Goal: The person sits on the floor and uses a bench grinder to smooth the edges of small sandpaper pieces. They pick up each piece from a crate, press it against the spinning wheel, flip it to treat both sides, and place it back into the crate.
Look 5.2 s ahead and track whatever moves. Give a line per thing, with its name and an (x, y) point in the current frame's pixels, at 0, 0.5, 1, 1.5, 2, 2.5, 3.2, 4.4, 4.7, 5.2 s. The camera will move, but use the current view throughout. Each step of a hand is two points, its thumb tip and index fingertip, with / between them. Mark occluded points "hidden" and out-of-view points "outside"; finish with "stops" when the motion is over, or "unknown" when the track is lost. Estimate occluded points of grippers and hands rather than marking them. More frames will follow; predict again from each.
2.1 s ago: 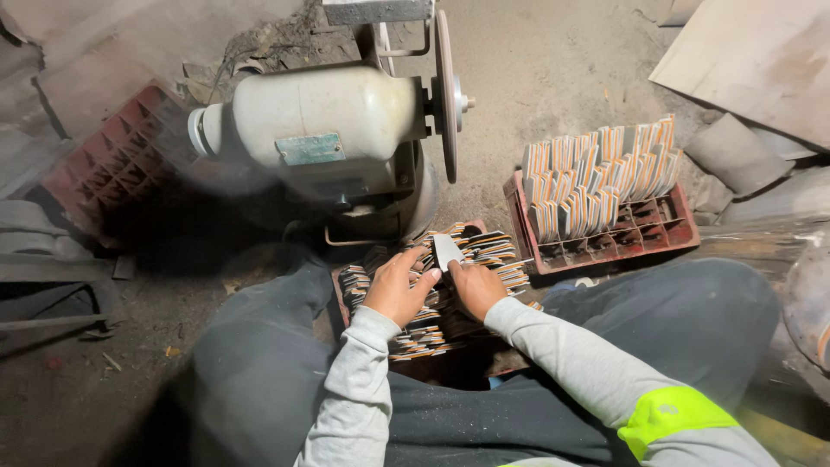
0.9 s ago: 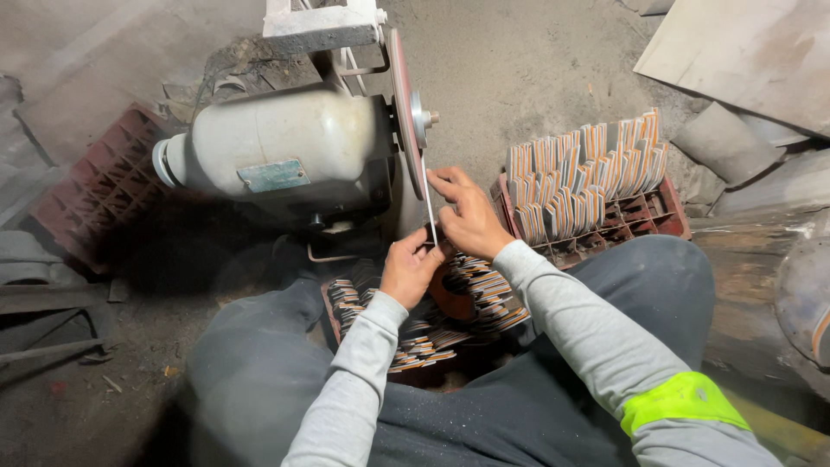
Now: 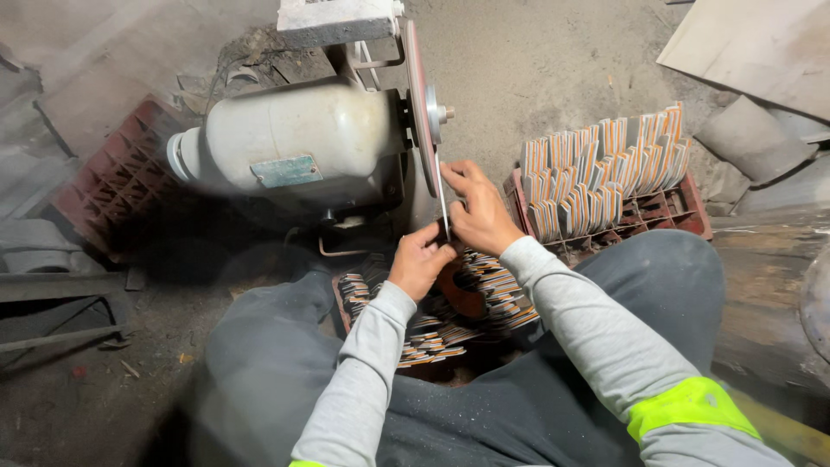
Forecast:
curved white sandpaper piece: (442, 197) (459, 244) (441, 183) (439, 200) (457, 196) (440, 183) (455, 250) (442, 214) (446, 228) (443, 210)
left hand: (456, 249)/(459, 226) (456, 302)/(448, 269) (450, 221)/(451, 207) (452, 256)/(456, 237) (468, 261)/(466, 237) (446, 222)/(449, 204) (489, 305)/(465, 273) (467, 259)/(465, 236) (463, 272)/(430, 231) (464, 259)/(463, 227)
right hand: (461, 201)/(441, 165) (478, 252)/(459, 225) (459, 183)/(442, 147) (457, 220)/(435, 175) (474, 219)/(453, 183) (454, 188)/(439, 150) (479, 263)/(469, 243) (461, 215)/(441, 187) (477, 235)/(455, 223) (459, 208)/(441, 181)

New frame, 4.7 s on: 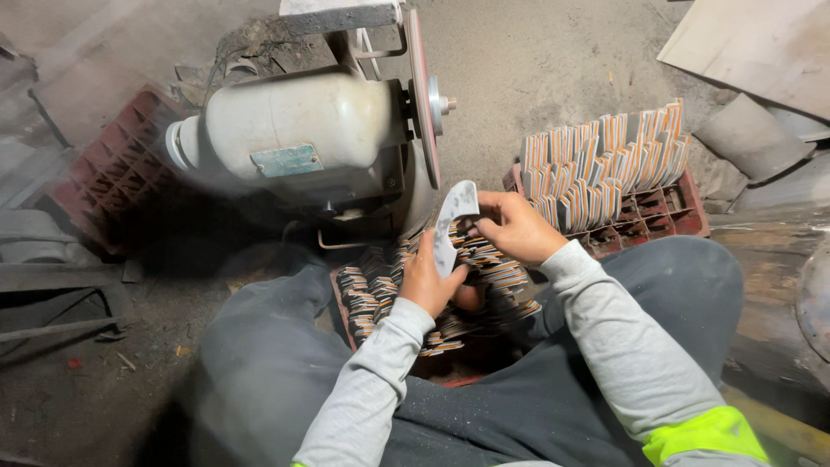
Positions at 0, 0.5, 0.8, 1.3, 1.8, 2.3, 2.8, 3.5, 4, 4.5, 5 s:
curved white sandpaper piece: (449, 221) (445, 202) (441, 229) (408, 250) (463, 241) (456, 193) (438, 170) (454, 236) (453, 191) (438, 170) (443, 247)
left hand: (465, 264)/(433, 223) (466, 251)/(465, 219) (446, 275)/(419, 232) (396, 289)/(383, 252) (431, 273)/(408, 231) (468, 250)/(460, 225) (453, 201)/(451, 198) (424, 288)/(423, 253) (467, 251)/(469, 235) (448, 201)/(451, 192) (442, 305)/(428, 284)
right hand: (480, 227)/(458, 214) (461, 200)/(444, 173) (476, 235)/(455, 219) (464, 255)/(470, 245) (475, 248)/(474, 243) (472, 193)/(458, 168) (458, 161)/(441, 128) (485, 239)/(460, 220) (474, 207)/(450, 171) (454, 165)/(437, 127) (470, 261)/(450, 239)

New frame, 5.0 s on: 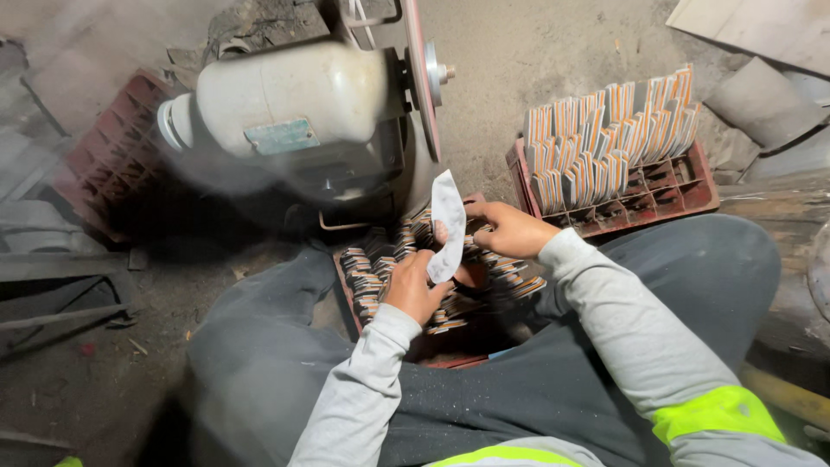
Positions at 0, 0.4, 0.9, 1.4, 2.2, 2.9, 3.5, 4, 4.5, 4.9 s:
curved white sandpaper piece: (450, 227) (433, 267) (433, 270) (449, 287) stops
curved orange sandpaper piece: (467, 272) (453, 242) (451, 242) (454, 216) (450, 131) (457, 199) (444, 133) (445, 168) (457, 207) (460, 176)
left hand: (450, 285)/(435, 264) (443, 318)/(421, 300) (441, 279)/(421, 272) (436, 238)/(424, 212) (457, 179)/(461, 177) (456, 248)/(442, 216) (451, 173)/(454, 171) (460, 231)/(467, 221) (473, 258)/(446, 227) (481, 243)/(455, 199)
right hand: (478, 240)/(456, 218) (458, 279)/(465, 249) (458, 278)/(462, 258) (493, 213)/(488, 201) (466, 141)/(448, 108) (481, 204)/(457, 173) (462, 137)/(445, 105) (466, 192)/(445, 147) (488, 228)/(473, 196) (476, 160)/(467, 144)

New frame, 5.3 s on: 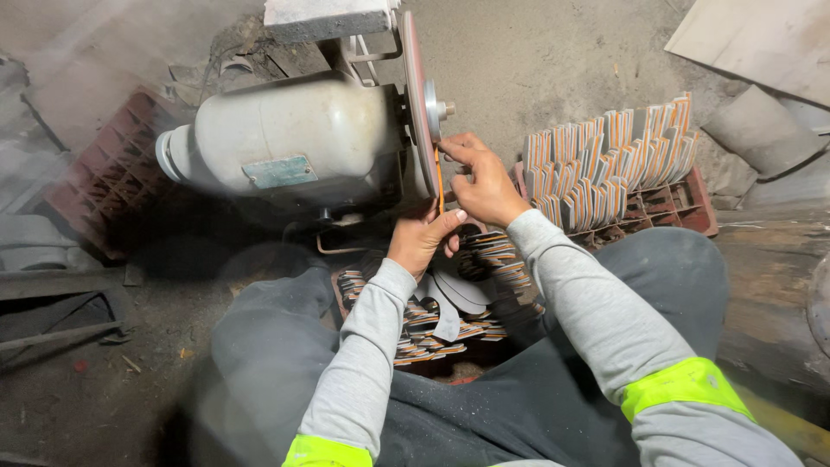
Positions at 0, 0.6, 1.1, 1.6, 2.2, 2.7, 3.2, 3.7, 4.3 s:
curved orange sandpaper piece: (440, 182) (448, 243) (445, 196) (441, 226) (451, 226) (442, 210) (460, 249) (459, 193) (437, 202)
left hand: (461, 216)/(460, 202) (469, 302)/(445, 258) (465, 248)/(466, 224) (470, 285)/(459, 246) (476, 285)/(466, 244) (471, 268)/(468, 240) (473, 312)/(448, 262) (470, 253)/(454, 222) (455, 262)/(455, 234)
right hand: (461, 178)/(437, 145) (484, 234)/(462, 210) (463, 196)/(444, 166) (467, 229)/(442, 203) (463, 215)/(455, 194) (454, 209)/(437, 181) (475, 248)/(456, 224) (469, 193)/(458, 180) (462, 219)/(438, 184)

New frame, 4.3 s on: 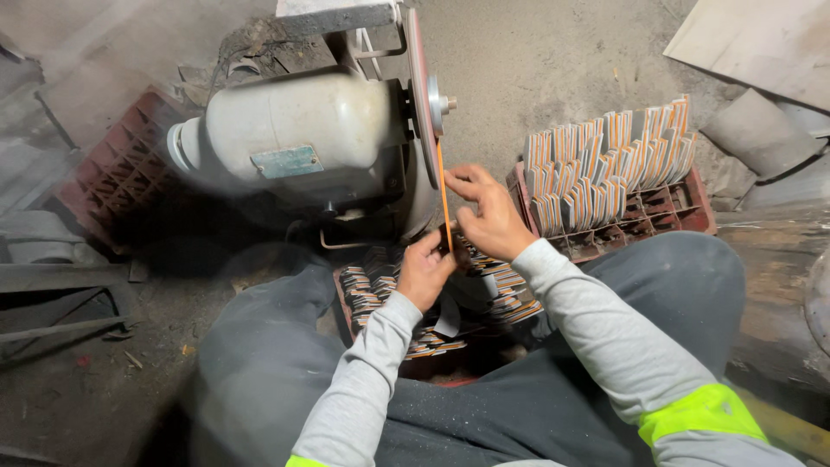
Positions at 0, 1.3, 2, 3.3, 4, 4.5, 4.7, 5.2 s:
curved orange sandpaper piece: (444, 195) (442, 207) (442, 169) (456, 196) (443, 190) (451, 205) (446, 191) (444, 295)
curved light gray sandpaper piece: hidden hidden (462, 284) (462, 284) hidden hidden hidden (447, 261)
left hand: (460, 254)/(460, 228) (458, 268)/(460, 243) (454, 205)/(455, 195) (475, 249)/(471, 224) (460, 242)/(467, 222) (472, 258)/(468, 226) (466, 245)/(468, 223) (405, 298)/(426, 273)
right hand: (467, 211)/(445, 177) (464, 226)/(446, 189) (459, 171)/(443, 137) (468, 196)/(456, 167) (462, 199)/(442, 167) (470, 204)/(449, 179) (467, 187)/(446, 164) (467, 279)/(468, 272)

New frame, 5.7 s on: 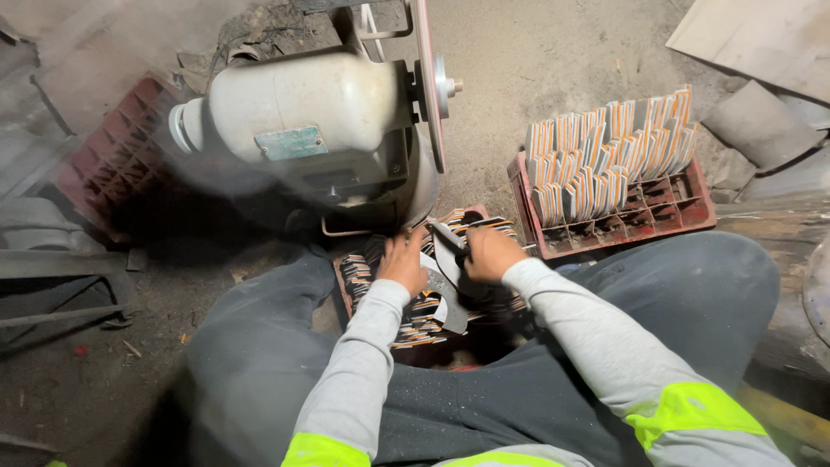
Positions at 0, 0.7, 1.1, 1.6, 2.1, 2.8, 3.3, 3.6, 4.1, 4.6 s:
curved light gray sandpaper piece: (449, 239) (458, 178) (450, 155) (447, 200) (447, 163) (466, 205) (445, 155) (443, 158) (457, 212) (450, 166)
left hand: (422, 270)/(422, 232) (462, 231)/(466, 217) (462, 195)/(465, 182) (465, 259)/(459, 230) (457, 210)/(460, 193) (460, 262)/(442, 221) (454, 194)/(455, 194) (452, 203)/(453, 201) (452, 265)/(434, 235) (463, 212)/(466, 211)
right hand: (470, 262)/(476, 246) (467, 166)/(472, 133) (464, 149)/(449, 125) (478, 199)/(456, 175) (465, 158)/(447, 128) (480, 203)/(462, 186) (461, 158)/(445, 122) (458, 167)/(443, 130) (488, 224)/(463, 191) (472, 185)/(452, 139)

